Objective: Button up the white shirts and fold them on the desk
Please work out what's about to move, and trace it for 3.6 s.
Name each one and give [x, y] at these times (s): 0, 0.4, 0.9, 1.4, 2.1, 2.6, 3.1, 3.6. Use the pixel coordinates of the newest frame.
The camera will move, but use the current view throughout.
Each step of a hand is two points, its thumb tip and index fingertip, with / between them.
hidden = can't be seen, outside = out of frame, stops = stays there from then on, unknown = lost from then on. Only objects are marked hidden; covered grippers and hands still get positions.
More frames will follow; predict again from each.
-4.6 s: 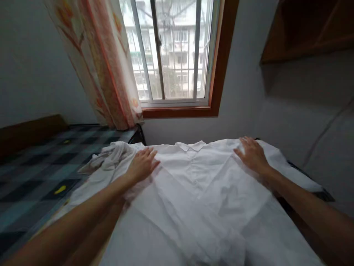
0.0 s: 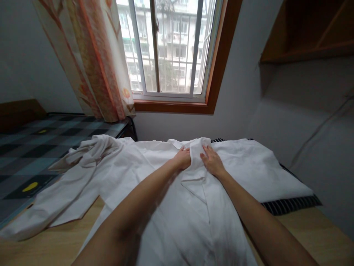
white collared shirt: [188, 198] [191, 198] [189, 197] [190, 196] [188, 203] [188, 216] [183, 241] [167, 264]
left hand: [193, 162]/[198, 157] [189, 139]/[189, 141] [193, 137]/[192, 140] [192, 138]/[191, 142] [195, 158]/[195, 151] [197, 167]/[196, 151] [212, 192]/[210, 174] [164, 168]/[163, 164]
right hand: [201, 153]/[203, 146] [198, 157]/[199, 148] [198, 151]/[199, 145] [190, 156]/[197, 147] [195, 170]/[197, 159] outside/[212, 259] outside outside

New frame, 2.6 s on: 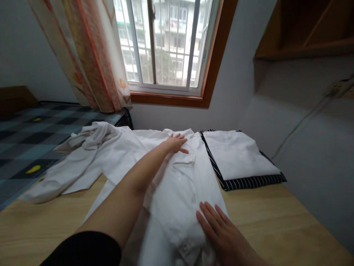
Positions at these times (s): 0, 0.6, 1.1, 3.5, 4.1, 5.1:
white collared shirt: [178, 191] [173, 207] [159, 216] [179, 193] [181, 182] [184, 186]
left hand: [188, 153]/[188, 140] [200, 172]/[199, 159] [159, 151]/[158, 149] [171, 156]/[169, 149] [168, 150]/[164, 140] [165, 145]/[163, 138]
right hand: [204, 249]/[194, 216] outside outside [185, 241]/[175, 233] [172, 140]/[170, 141] [168, 154]/[167, 146]

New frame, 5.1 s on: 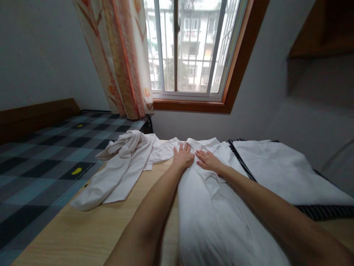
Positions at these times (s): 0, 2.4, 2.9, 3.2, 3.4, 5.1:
white collared shirt: [216, 201] hidden [236, 234] [219, 212] [223, 216] [225, 230]

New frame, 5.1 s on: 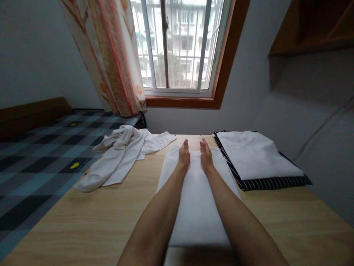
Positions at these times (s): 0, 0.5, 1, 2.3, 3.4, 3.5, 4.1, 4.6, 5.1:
white collared shirt: [197, 194] [197, 194] [197, 194] [197, 194] [204, 197] [213, 185] [278, 149] [282, 152] [262, 164]
left hand: [185, 140]/[188, 138] [182, 146]/[179, 143] [184, 157]/[181, 149] [188, 192]/[190, 178] [171, 201]/[174, 183] [175, 187]/[179, 165] [243, 164]/[237, 154] [236, 170]/[226, 155] [132, 153]/[119, 147]
right hand: [204, 143]/[203, 137] [203, 154]/[211, 149] [204, 154]/[214, 149] [198, 193]/[202, 173] [233, 196]/[222, 181] [238, 173]/[222, 157] unknown

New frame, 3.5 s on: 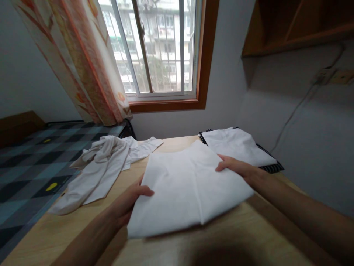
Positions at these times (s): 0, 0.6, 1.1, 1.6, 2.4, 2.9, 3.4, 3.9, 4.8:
white collared shirt: [187, 188] [242, 147] [246, 149] [224, 164] stops
crumpled white shirt: [101, 166] [101, 166] [101, 166] [106, 163] [169, 200] [183, 184] [159, 145] [167, 173] [166, 211]
left hand: [158, 195]/[163, 172] [226, 161]/[220, 152] [220, 168]/[210, 154] [115, 165]/[101, 160] [168, 212]/[175, 192] [140, 180]/[138, 178] unknown

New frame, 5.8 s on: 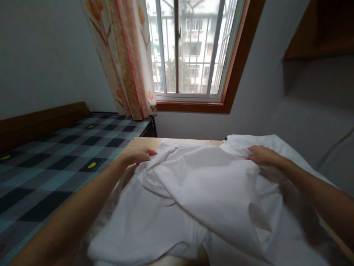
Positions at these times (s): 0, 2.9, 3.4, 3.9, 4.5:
crumpled white shirt: [202, 201] [205, 206] [214, 206] [221, 206] [210, 201]
left hand: [153, 157]/[156, 153] [143, 150]/[141, 148] [135, 149]/[124, 134] [183, 158]/[184, 149] [184, 143]/[180, 141]
right hand: [247, 155]/[248, 155] [265, 169]/[273, 158] [301, 157]/[302, 155] unknown

